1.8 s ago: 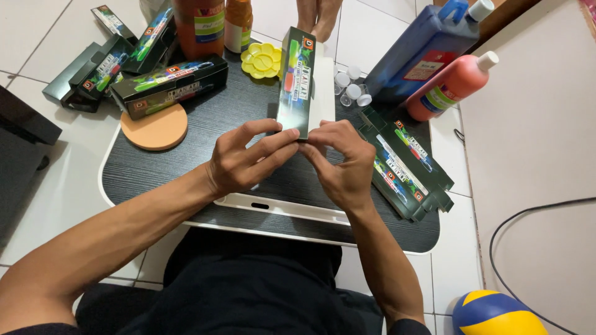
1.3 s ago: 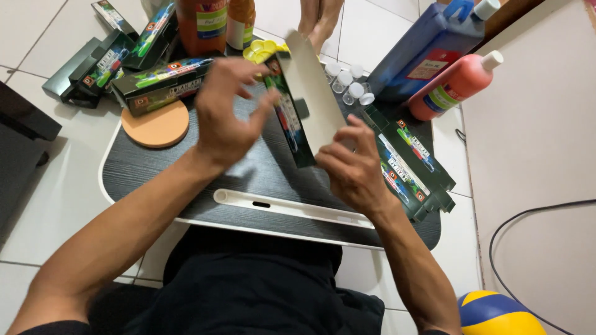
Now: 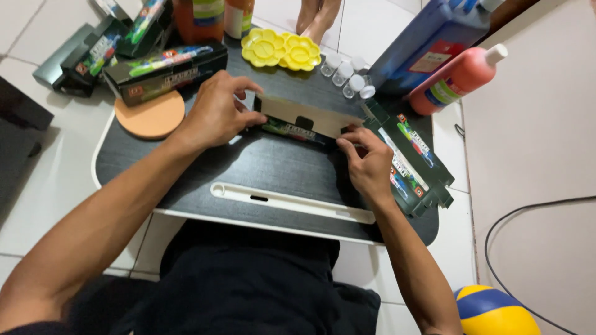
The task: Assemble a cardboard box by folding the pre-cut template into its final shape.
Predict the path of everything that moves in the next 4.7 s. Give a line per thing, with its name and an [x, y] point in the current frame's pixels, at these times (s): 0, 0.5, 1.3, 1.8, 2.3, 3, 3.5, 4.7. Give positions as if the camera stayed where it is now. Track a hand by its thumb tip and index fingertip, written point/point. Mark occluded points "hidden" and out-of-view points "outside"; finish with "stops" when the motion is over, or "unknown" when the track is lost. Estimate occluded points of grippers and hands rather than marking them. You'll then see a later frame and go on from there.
dark green printed cardboard box: [304, 124] [293, 122] [295, 116] [296, 107] [297, 105] [297, 110] [298, 113] [297, 116]
left hand: [259, 120]/[259, 92] [248, 105]/[250, 93] [247, 99]/[252, 96] [257, 98]/[249, 85] [251, 98]/[251, 81] [266, 91]/[253, 89] [263, 100]/[260, 87] [263, 110]/[263, 93]
right hand: [339, 138]/[338, 137] [336, 129]/[358, 123] [340, 120]/[343, 114] [334, 115]/[342, 104] [333, 118]/[342, 101] [337, 118]/[338, 106] [339, 119]/[340, 104] [329, 129]/[331, 110]

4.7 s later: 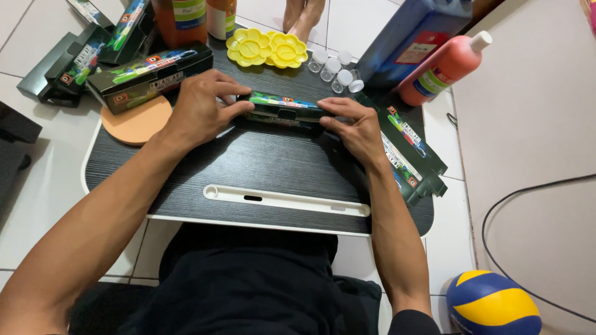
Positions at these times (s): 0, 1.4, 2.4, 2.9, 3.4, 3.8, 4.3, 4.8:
dark green printed cardboard box: [287, 110] [52, 23] [97, 52] stops
dark green pre-cut box template: [400, 152] [400, 152] [400, 152] [400, 152] [402, 143] [403, 144] [399, 138] [400, 138]
left hand: [252, 105]/[250, 88] [45, 49]/[31, 52] [284, 77]/[287, 90] [297, 111]/[294, 116] [299, 111]/[295, 115] [299, 111]/[295, 116] [297, 114]/[293, 120] [295, 114]/[291, 119]
right hand: [319, 120]/[320, 101] [326, 108]/[326, 104] [371, 157]/[383, 131] [368, 164]/[376, 148] [376, 154]/[378, 156] [380, 153]/[381, 157] [371, 168]/[382, 154] [391, 159]/[395, 162]

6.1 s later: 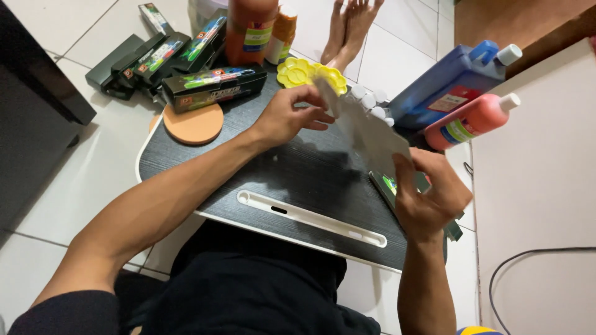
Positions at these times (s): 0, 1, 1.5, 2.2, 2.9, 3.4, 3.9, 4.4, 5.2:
dark green pre-cut box template: [367, 132] [330, 138] [344, 134] [310, 140] [314, 130] [317, 131] [323, 130] stops
left hand: [323, 110]/[325, 105] [293, 127]/[295, 108] [314, 106]/[317, 82] [306, 176]/[299, 170] [301, 160]/[299, 152] [294, 154]/[295, 149] [298, 153]/[293, 156] [301, 167]/[287, 162] [306, 178]/[295, 157]
right hand: [401, 147]/[404, 150] [386, 154]/[380, 150] [375, 163]/[385, 178] [325, 180]/[331, 169] [325, 164]/[324, 163] [326, 167]/[328, 166] [326, 167]/[330, 169] [329, 170]/[331, 171] [330, 170]/[335, 174]

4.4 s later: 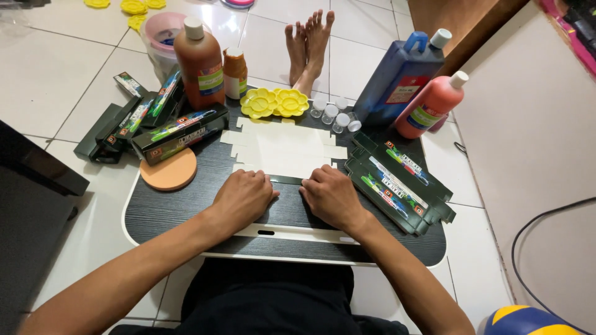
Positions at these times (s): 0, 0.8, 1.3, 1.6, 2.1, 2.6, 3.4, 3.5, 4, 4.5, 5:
left hand: [275, 190]/[262, 188] [280, 200]/[267, 182] [271, 198]/[259, 183] [278, 190]/[261, 181] [281, 193]/[260, 184] [278, 189]/[270, 182] [261, 187]/[244, 180] [273, 184]/[259, 174] [278, 181]/[276, 173] [278, 179]/[275, 171] [278, 177]/[275, 160]
right hand: [302, 187]/[305, 187] [302, 187]/[309, 190] [305, 188]/[309, 188] [308, 189]/[310, 188] [308, 186]/[314, 190] [302, 188]/[303, 185] [310, 186]/[311, 178] [307, 187]/[303, 164] [302, 184]/[307, 180] [302, 181]/[304, 178] [302, 173]/[304, 163]

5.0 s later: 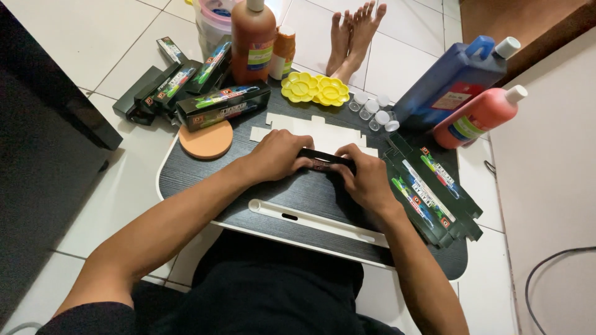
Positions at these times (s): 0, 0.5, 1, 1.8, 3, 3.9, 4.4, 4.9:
dark green pre-cut box template: [315, 144] [313, 145] [313, 144] [315, 141] [327, 144] [323, 142] [323, 144] [312, 145]
left hand: [309, 164]/[309, 148] [307, 163]/[310, 146] [312, 175]/[311, 165] [301, 174]/[277, 165] [304, 160]/[308, 143] [301, 152]/[300, 96] [313, 147]/[327, 133] [313, 168]/[323, 146]
right hand: [335, 164]/[339, 156] [329, 160]/[329, 147] [323, 171]/[321, 164] [332, 176]/[345, 166] [342, 155]/[364, 136] [343, 153]/[361, 121] [334, 154]/[343, 125] [330, 159]/[338, 149]

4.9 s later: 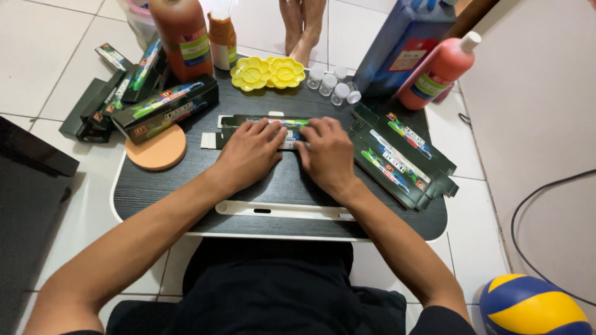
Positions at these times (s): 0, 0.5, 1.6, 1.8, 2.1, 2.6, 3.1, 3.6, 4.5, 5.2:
dark green pre-cut box template: [275, 132] [274, 132] [277, 126] [276, 129] [278, 128] [284, 130] [286, 130] [292, 100] [291, 129] [282, 124]
left hand: [281, 155]/[286, 131] [280, 156]/[283, 140] [262, 164]/[257, 149] [258, 169]/[247, 151] [254, 165]/[244, 156] [280, 149]/[268, 120] [286, 159]/[280, 104] [300, 129]/[296, 120] [266, 152]/[269, 149] [265, 154]/[262, 150]
right hand: [295, 143]/[301, 132] [283, 159]/[289, 139] [294, 156]/[311, 149] [302, 150]/[316, 153] [308, 149]/[320, 155] [303, 143]/[318, 149] [308, 132]/[315, 137] [305, 131]/[302, 121] [305, 115]/[305, 86] [300, 146]/[293, 146]

